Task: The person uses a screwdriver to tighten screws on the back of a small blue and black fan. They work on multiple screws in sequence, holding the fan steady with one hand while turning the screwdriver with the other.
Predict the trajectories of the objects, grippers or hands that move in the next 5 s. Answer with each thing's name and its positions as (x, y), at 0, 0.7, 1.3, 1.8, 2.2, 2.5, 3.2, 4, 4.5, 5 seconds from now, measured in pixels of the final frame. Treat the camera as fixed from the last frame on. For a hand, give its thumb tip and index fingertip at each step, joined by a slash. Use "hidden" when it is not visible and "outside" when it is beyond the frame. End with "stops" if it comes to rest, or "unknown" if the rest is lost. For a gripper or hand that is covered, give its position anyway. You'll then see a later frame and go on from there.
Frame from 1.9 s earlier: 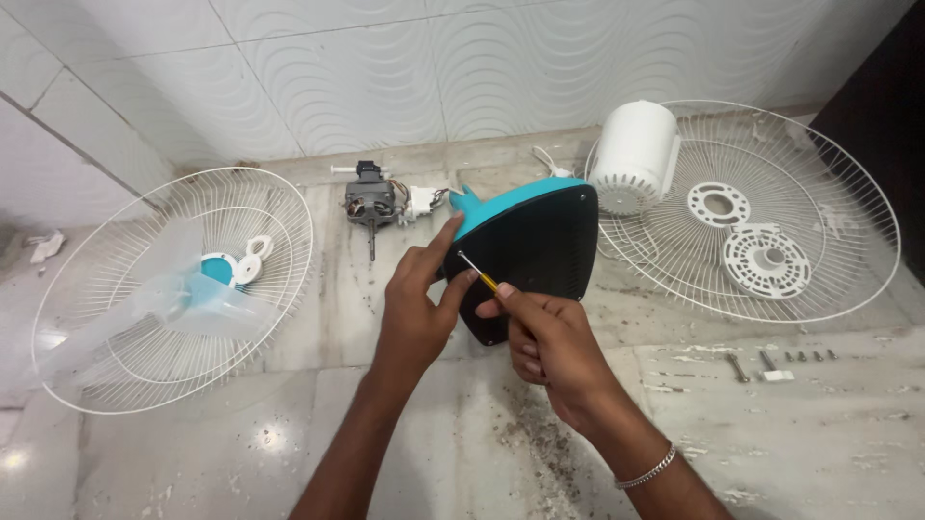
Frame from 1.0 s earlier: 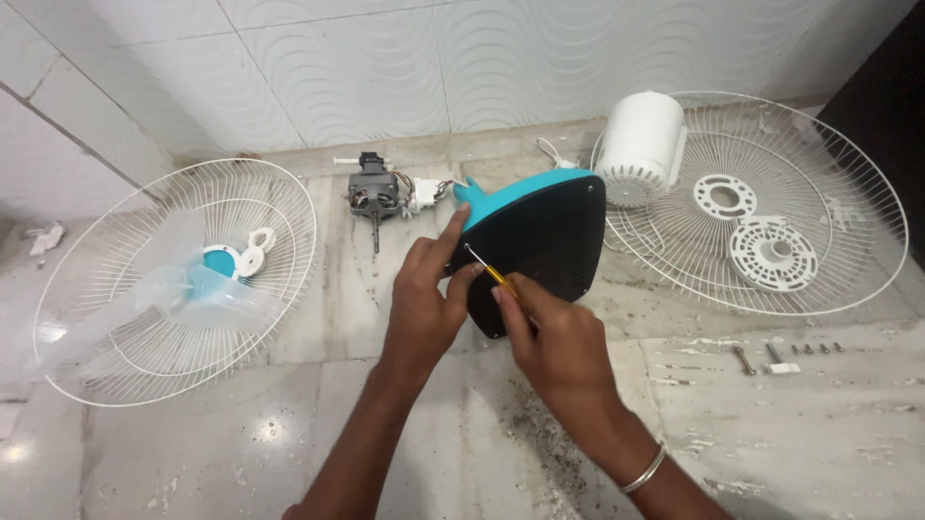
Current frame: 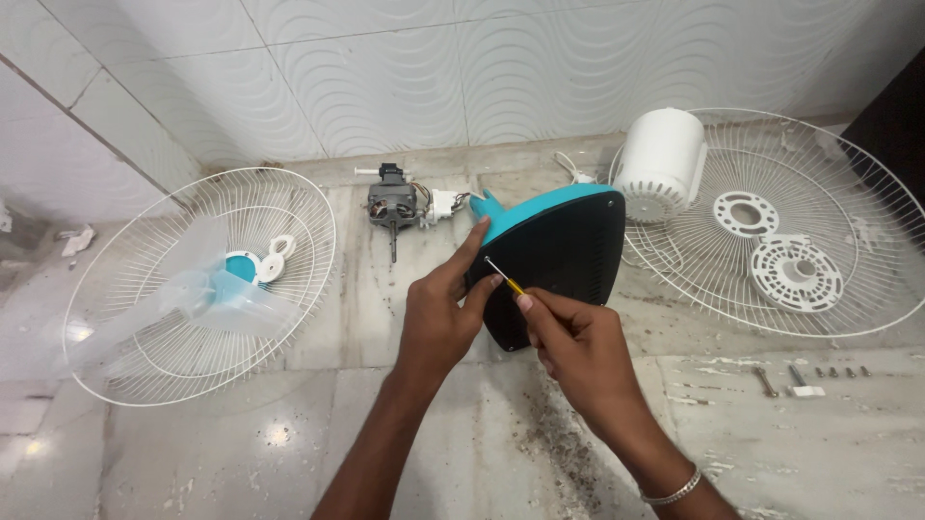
yellow-handled screwdriver: (516, 287) (566, 284) (538, 290) (527, 290) (522, 289) (517, 291) (541, 289) (517, 289) stops
right hand: (525, 302)/(507, 306) (553, 297)/(558, 273) (532, 308)/(530, 288) (531, 303)/(528, 285) (528, 303)/(529, 287) (524, 305)/(507, 322) (536, 307)/(542, 282) (527, 302)/(519, 302) (525, 302)/(511, 309) (527, 318)/(533, 291)

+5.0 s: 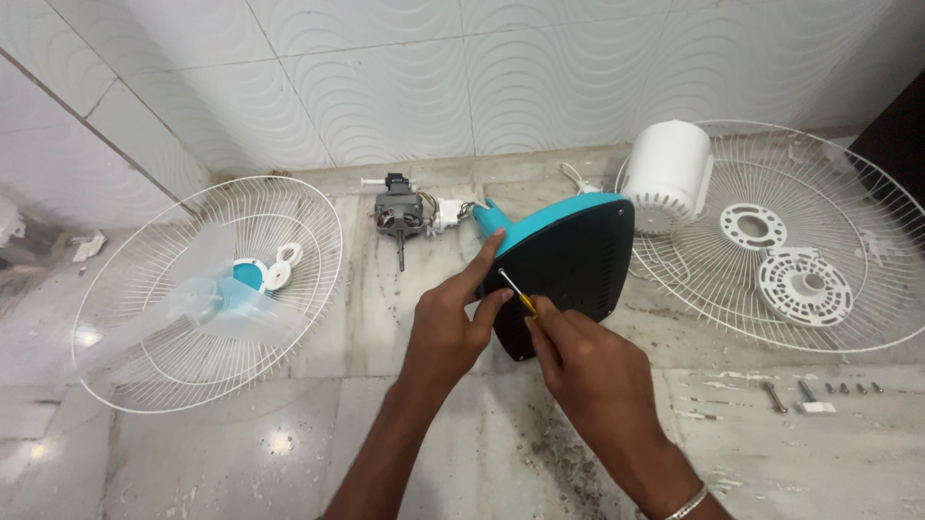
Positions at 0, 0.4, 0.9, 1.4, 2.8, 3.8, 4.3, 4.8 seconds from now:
yellow-handled screwdriver: (528, 303) (561, 296) (536, 302) (533, 306) (529, 305) (532, 312) (522, 300) (518, 294)
right hand: (533, 331)/(539, 303) (551, 303)/(554, 298) (537, 312)/(538, 295) (528, 321)/(535, 307) (529, 319)/(524, 311) (542, 317)/(522, 309) (538, 315)/(524, 304) (537, 330)/(529, 290)

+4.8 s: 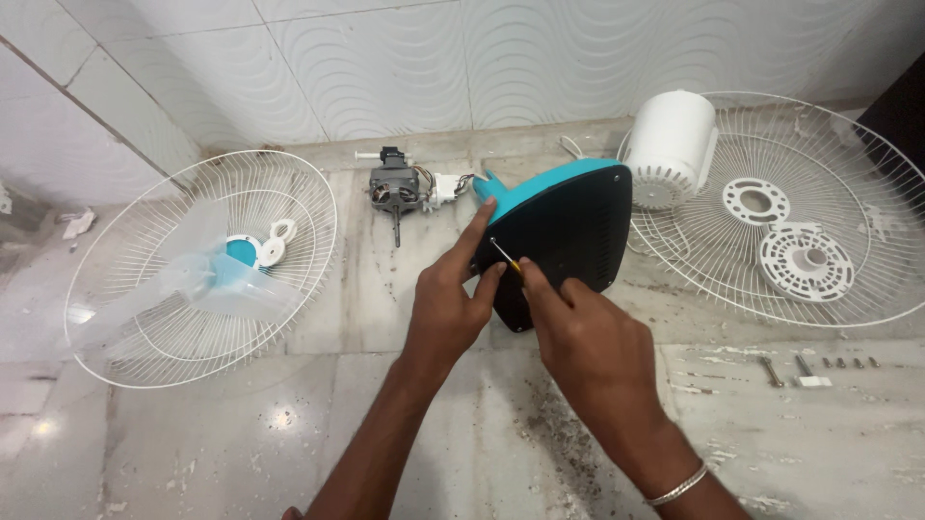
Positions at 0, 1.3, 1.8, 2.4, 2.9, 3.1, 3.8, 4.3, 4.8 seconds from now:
yellow-handled screwdriver: (516, 267) (548, 344) (537, 371) (554, 261) (576, 244) (552, 257) (540, 260) stops
left hand: (504, 267)/(489, 198) (497, 265)/(481, 196) (499, 265)/(481, 194) (499, 260)/(475, 190) (498, 253)/(466, 186) (498, 256)/(465, 189) (496, 256)/(475, 186) stops
right hand: (536, 304)/(528, 263) (546, 387)/(537, 370) (560, 391)/(542, 364) (549, 276)/(551, 252) (577, 257)/(576, 237) (549, 265)/(550, 244) (538, 273)/(540, 248) (535, 275)/(537, 251) (530, 277)/(531, 245)

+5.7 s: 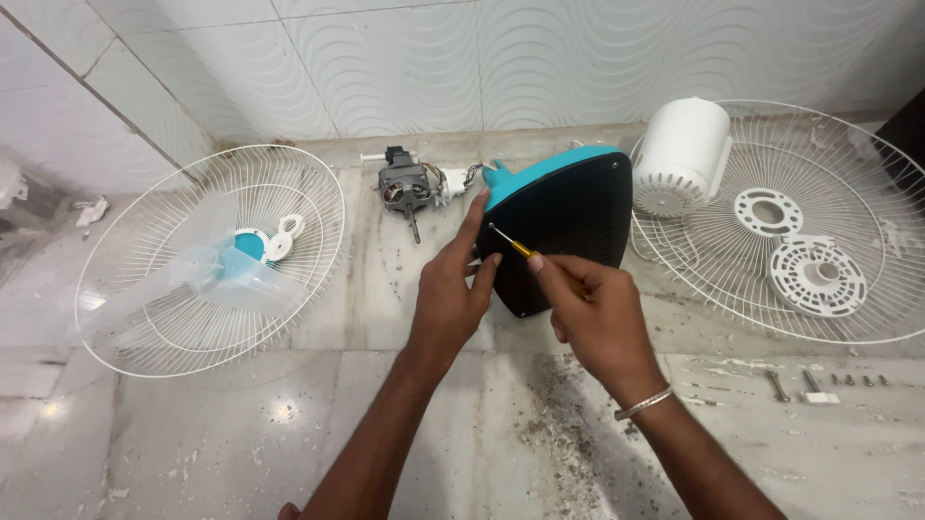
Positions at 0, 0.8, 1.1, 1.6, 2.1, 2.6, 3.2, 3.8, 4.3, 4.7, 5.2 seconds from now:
yellow-handled screwdriver: (529, 257) (544, 252) (533, 257) (533, 255) (528, 258) (536, 257) (535, 257) (527, 259) (517, 259) (556, 237) (530, 261)
right hand: (538, 267)/(534, 271) (549, 257)/(550, 270) (537, 262)/(540, 272) (540, 263)/(541, 276) (531, 270)/(540, 262) (539, 273)/(544, 249) (538, 263)/(543, 259) (534, 267)/(528, 271) (523, 285)/(531, 257) (562, 252)/(568, 245) (532, 270)/(540, 267)

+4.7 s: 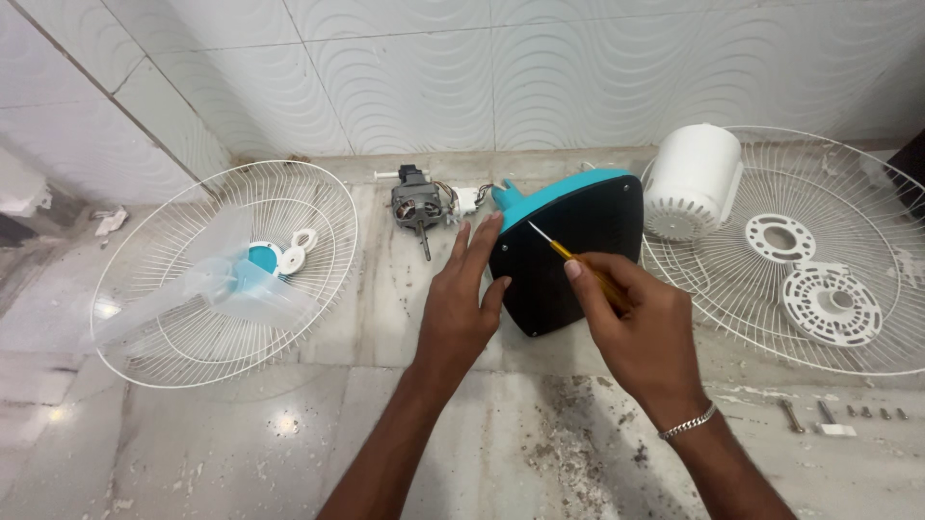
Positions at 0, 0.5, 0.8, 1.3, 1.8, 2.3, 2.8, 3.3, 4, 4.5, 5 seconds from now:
yellow-handled screwdriver: (571, 260) (544, 282) (544, 283) (543, 281) (566, 263) (549, 279) (546, 279) (543, 281) (551, 281) stops
right hand: (577, 275)/(583, 268) (547, 292)/(554, 288) (546, 293)/(552, 284) (543, 298)/(551, 273) (562, 283)/(571, 265) (549, 287)/(550, 287) (545, 287)/(548, 286) (535, 294)/(546, 265) (549, 289)/(553, 279) stops

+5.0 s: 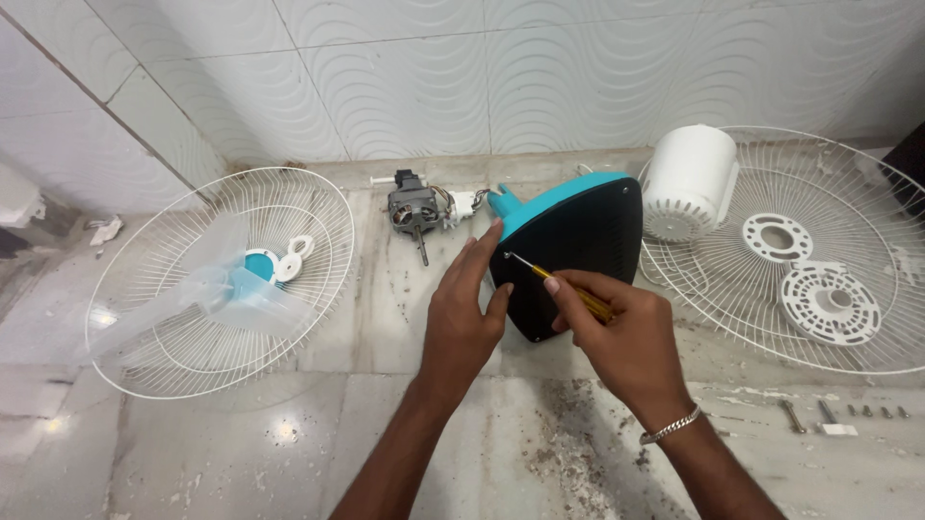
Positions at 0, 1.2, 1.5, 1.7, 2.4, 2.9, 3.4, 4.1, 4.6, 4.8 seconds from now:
yellow-handled screwdriver: (556, 283) (556, 288) (550, 290) (549, 288) (539, 282) (571, 270) (550, 287) (542, 282) (570, 276) (552, 285)
right hand: (555, 292)/(556, 282) (556, 294)/(555, 282) (550, 297)/(551, 285) (549, 298)/(550, 296) (555, 311)/(555, 277) (568, 285)/(581, 261) (554, 294)/(560, 293) (548, 302)/(557, 281) (572, 278)/(575, 270) (556, 289)/(555, 299)

